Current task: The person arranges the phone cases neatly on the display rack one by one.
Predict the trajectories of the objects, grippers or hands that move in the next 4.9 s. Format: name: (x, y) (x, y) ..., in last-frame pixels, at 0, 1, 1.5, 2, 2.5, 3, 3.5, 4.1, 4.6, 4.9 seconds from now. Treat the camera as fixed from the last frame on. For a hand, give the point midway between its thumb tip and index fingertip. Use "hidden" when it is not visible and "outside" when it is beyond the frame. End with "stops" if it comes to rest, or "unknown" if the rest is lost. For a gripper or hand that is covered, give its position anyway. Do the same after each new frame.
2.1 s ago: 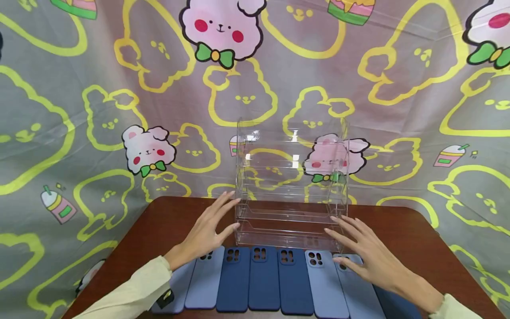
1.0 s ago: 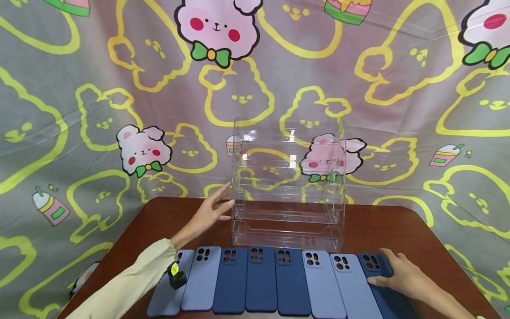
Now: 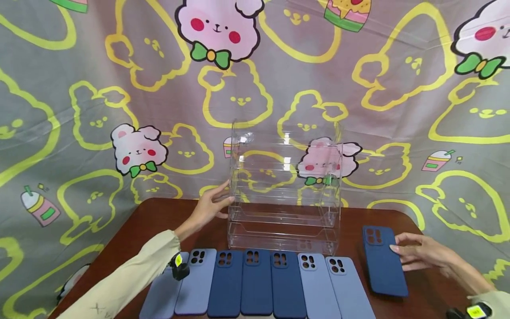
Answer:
dark blue phone case: (368, 245) (341, 156) (287, 122) (259, 124) (248, 140) stops

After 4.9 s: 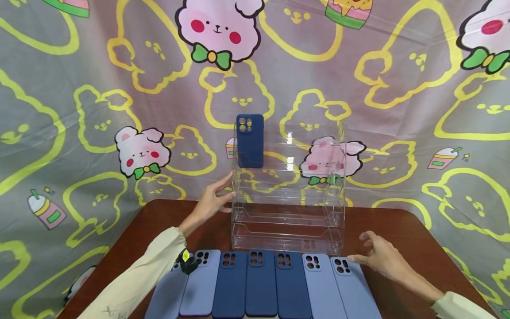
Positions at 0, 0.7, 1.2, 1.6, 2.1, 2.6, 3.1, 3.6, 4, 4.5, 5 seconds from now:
light blue phone case: (355, 290) (355, 290) (357, 289) (364, 285) (361, 221) (342, 143) (319, 126) (309, 141) (314, 142) stops
right hand: (354, 248) (354, 275) (360, 277) (366, 267) (370, 203) (359, 131) (330, 116) (321, 127) (326, 130) (333, 131) (341, 140)

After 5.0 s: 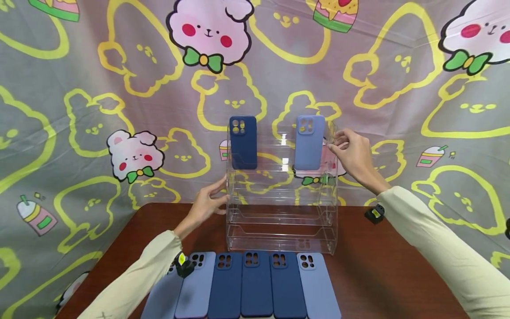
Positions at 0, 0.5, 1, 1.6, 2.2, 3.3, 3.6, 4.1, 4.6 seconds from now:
light blue phone case: (318, 286) (318, 286) (318, 286) (318, 286) (320, 287) (326, 242) (316, 204) (296, 169) (279, 159)
right hand: (332, 141) (349, 179) (345, 225) (323, 270) (321, 278) (335, 232) (328, 197) (309, 164) (291, 153)

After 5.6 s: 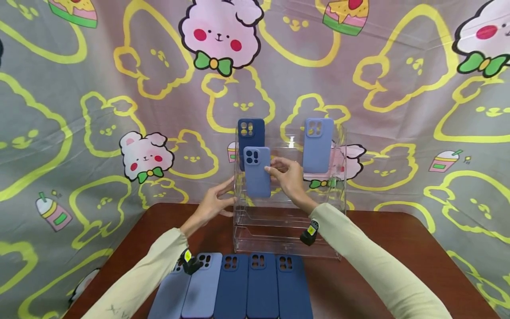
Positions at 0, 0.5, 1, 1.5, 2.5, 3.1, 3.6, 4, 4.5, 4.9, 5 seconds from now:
dark blue phone case: (294, 288) (294, 288) (294, 288) (294, 288) (294, 288) (296, 289) (297, 290) (302, 292) (311, 295) (310, 284) (310, 273)
right hand: (266, 166) (261, 167) (264, 174) (277, 186) (281, 258) (294, 274) (297, 276) (303, 274) (311, 272) (310, 253) (311, 243)

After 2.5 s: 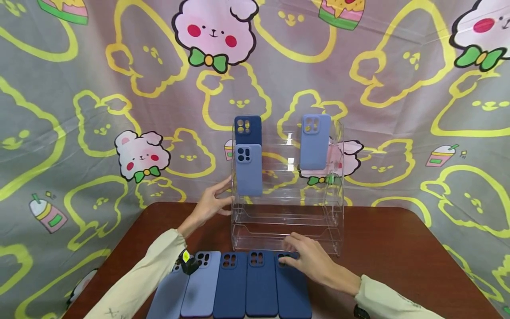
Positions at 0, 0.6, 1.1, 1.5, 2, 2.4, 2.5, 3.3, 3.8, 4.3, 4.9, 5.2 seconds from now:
dark blue phone case: (293, 286) (295, 286) (296, 287) (301, 289) (309, 291) (309, 280) (308, 270) (315, 177) (315, 163) (312, 169) stops
right hand: (280, 256) (292, 271) (296, 273) (302, 271) (310, 268) (308, 250) (310, 240) (328, 156) (328, 144) (324, 151) stops

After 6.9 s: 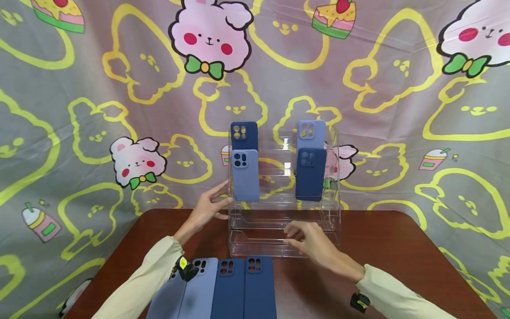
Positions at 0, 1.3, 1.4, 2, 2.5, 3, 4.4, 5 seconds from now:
dark blue phone case: (260, 289) (263, 294) (263, 293) (269, 298) (276, 289) (277, 263) (267, 189) (258, 196)
right hand: (284, 239) (268, 279) (268, 281) (276, 280) (278, 263) (283, 236) (277, 172) (267, 180)

